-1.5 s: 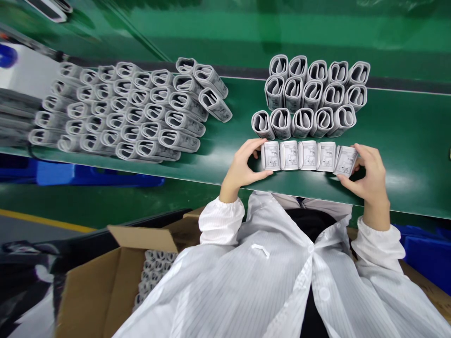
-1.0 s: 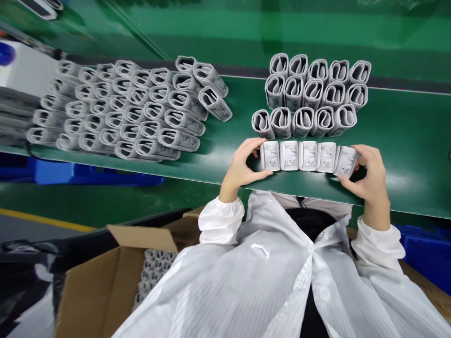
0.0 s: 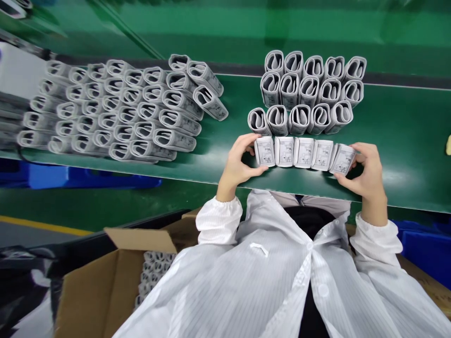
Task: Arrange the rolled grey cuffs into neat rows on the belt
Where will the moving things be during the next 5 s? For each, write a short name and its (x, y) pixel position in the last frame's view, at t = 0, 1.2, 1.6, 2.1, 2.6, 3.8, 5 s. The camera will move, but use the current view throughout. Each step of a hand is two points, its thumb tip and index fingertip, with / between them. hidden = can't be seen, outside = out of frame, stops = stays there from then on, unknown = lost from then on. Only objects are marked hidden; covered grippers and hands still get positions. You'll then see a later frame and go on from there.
left hand: (269, 169)/(259, 137) (269, 173)/(258, 139) (269, 174)/(258, 140) (268, 172)/(257, 140) (262, 172)/(249, 139) stops

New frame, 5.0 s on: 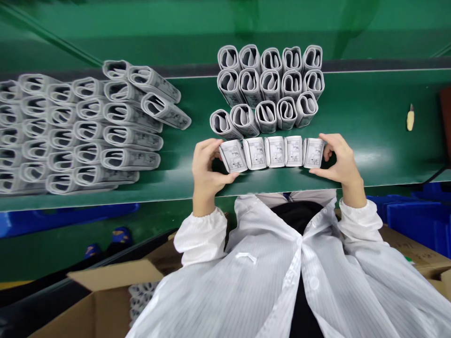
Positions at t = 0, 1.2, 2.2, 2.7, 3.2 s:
row of five rolled grey cuffs: (275, 152) (275, 147) (301, 150) hidden hidden
batch of rolled grey cuffs: (270, 85) (270, 85) (286, 117) (298, 45) (292, 41)
right hand: (306, 171)/(316, 135) (307, 164)/(317, 142) (297, 90)/(297, 75) (327, 33)/(328, 16) (290, 93)/(332, 45)

